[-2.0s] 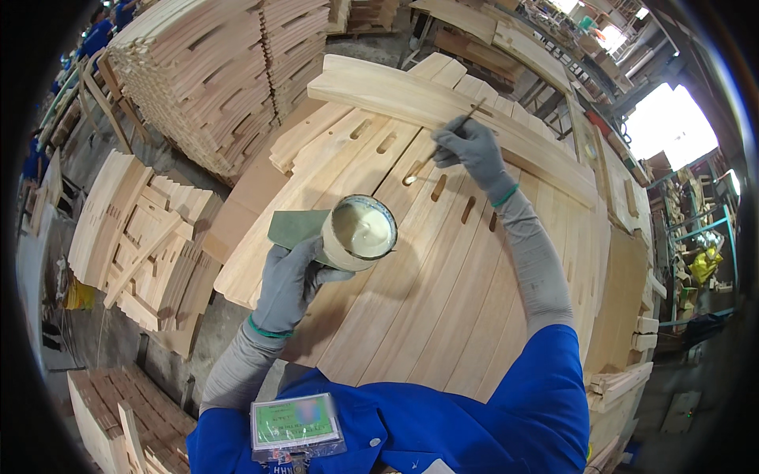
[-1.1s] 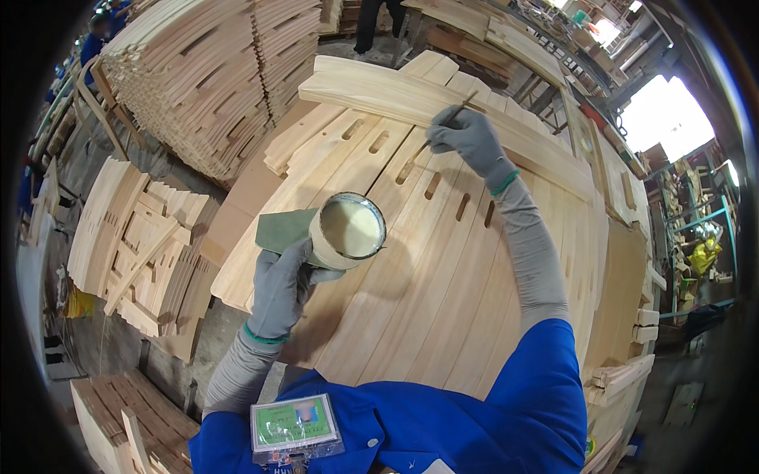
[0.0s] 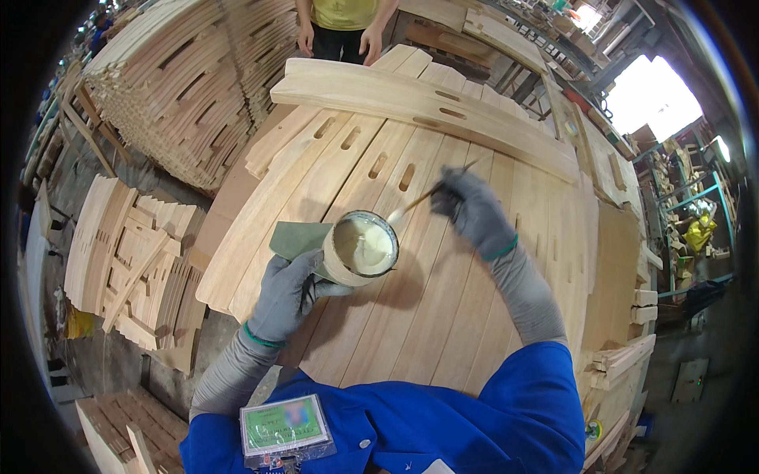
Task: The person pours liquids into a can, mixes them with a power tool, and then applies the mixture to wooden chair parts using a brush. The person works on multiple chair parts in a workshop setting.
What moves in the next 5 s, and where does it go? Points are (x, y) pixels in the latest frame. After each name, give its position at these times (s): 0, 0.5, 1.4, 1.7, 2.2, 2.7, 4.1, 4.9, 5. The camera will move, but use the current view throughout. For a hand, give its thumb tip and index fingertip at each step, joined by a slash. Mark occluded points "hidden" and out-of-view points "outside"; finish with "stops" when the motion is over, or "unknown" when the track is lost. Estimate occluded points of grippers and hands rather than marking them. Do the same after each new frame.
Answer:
small round glue cup: (361, 248) (357, 248) (338, 239) (362, 257) (415, 272) (408, 259) (425, 303) (452, 290) (436, 284)
thin wooden-handled brush: (433, 191) (425, 142) (467, 157) (469, 241) (464, 236) (474, 160) (528, 300) (525, 186) (514, 171)
green sandpaper piece: (299, 241) (296, 239) (269, 237) (285, 253) (351, 264) (347, 254) (351, 296) (396, 306) (381, 302)
left hand: (323, 265)/(334, 246) (311, 254)/(330, 239) (298, 262)/(311, 243) (314, 272)/(333, 255) (378, 292)/(388, 274) (364, 268)/(378, 252) (380, 319)/(391, 294) (430, 324)/(428, 301) (407, 313)/(413, 294)
right hand: (450, 170)/(438, 175) (412, 148)/(421, 149) (462, 152)/(462, 147) (449, 248)/(451, 241) (485, 212)/(473, 221) (464, 149)/(470, 153) (513, 304)/(515, 298) (533, 171)/(524, 173) (513, 157)/(509, 161)

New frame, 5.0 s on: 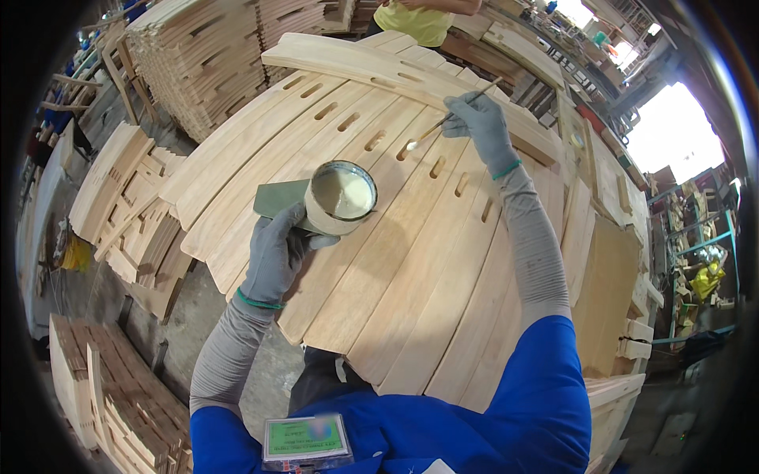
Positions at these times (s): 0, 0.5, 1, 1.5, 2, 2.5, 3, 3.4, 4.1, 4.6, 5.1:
small round glue cup: (340, 197) (335, 188) (341, 191) (376, 204) (402, 223) (398, 222) (400, 222) (397, 218) (404, 222) (422, 236) (420, 233)
thin wooden-handled brush: (453, 114) (420, 110) (442, 107) (476, 192) (450, 200) (468, 129) (467, 130) (477, 129) (483, 199) (483, 200) (495, 144)
green sandpaper piece: (281, 198) (275, 191) (280, 191) (307, 197) (339, 213) (338, 214) (339, 213) (336, 210) (339, 213) (364, 221) (362, 218)
left hand: (302, 215)/(317, 204) (305, 212)/(310, 191) (305, 203)/(315, 187) (329, 206)/(329, 175) (358, 224)/(369, 207) (356, 221)/(367, 208) (358, 224)/(369, 208) (356, 221)/(368, 206) (362, 224)/(363, 195) (382, 230)/(397, 219) (383, 230)/(393, 218)
right hand: (449, 98)/(449, 105) (404, 111)/(411, 115) (432, 100)/(437, 102) (462, 197)/(461, 191) (477, 185)/(463, 189) (460, 118)/(466, 124) (458, 125)/(463, 128) (470, 123)/(472, 122) (515, 189)/(507, 189) (504, 184)/(495, 188) (484, 143)/(490, 146)

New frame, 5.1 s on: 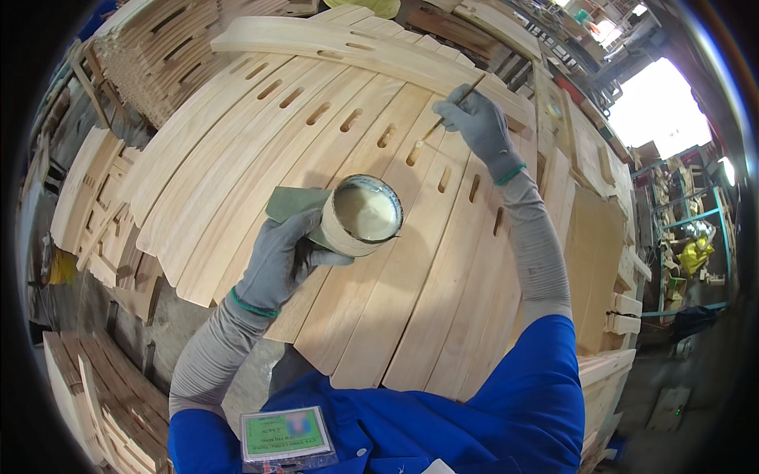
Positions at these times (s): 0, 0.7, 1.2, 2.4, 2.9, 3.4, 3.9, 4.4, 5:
small round glue cup: (362, 214) (366, 214) (363, 220) (401, 239) (402, 240) (390, 232) (406, 247) (425, 257) (426, 258)
thin wooden-handled brush: (449, 111) (449, 110) (480, 207) (478, 140) (469, 151) (520, 206) (478, 229) (517, 196) (506, 162)
green sandpaper piece: (295, 204) (299, 203) (285, 211) (335, 223) (336, 224) (320, 220) (331, 234) (362, 238) (362, 238)
left hand: (317, 215)/(332, 200) (318, 213)/(338, 200) (309, 222)/(316, 187) (356, 236)/(372, 222) (355, 235)/(373, 222) (342, 235)/(344, 203) (355, 250)/(364, 220) (386, 261)/(402, 246) (378, 254)/(398, 239)
right hand: (437, 110)/(445, 114) (435, 108)/(438, 110) (468, 215)/(471, 204) (467, 139)/(469, 141) (455, 154)/(461, 155) (520, 204)/(521, 196) (510, 218)/(499, 222) (542, 178)/(535, 182) (497, 157)/(501, 164)

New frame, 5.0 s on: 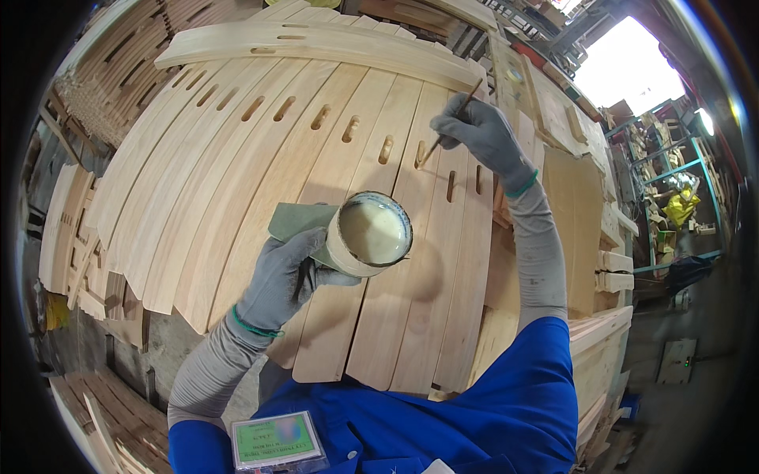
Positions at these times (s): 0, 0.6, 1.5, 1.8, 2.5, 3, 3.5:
small round glue cup: (369, 233) (367, 234) (351, 219) (354, 222) (377, 214) (376, 212) (373, 190)
thin wooden-handled brush: (451, 122) (457, 113) (480, 208) (455, 204) (494, 210) (494, 168) (492, 178)
green sandpaper piece: (299, 220) (300, 220) (271, 212) (273, 219) (327, 167) (334, 162) (325, 147)
left hand: (316, 235)/(338, 217) (319, 238)/(337, 218) (297, 225)/(299, 187) (300, 232)/(307, 195) (331, 206)/(356, 190) (343, 179)/(365, 188) (335, 167)/(359, 178)
right hand: (439, 118)/(446, 125) (444, 111)/(450, 115) (465, 214)/(470, 209) (494, 197)/(487, 196) (529, 212)/(520, 212) (492, 153)/(497, 168) (485, 161)/(496, 174)

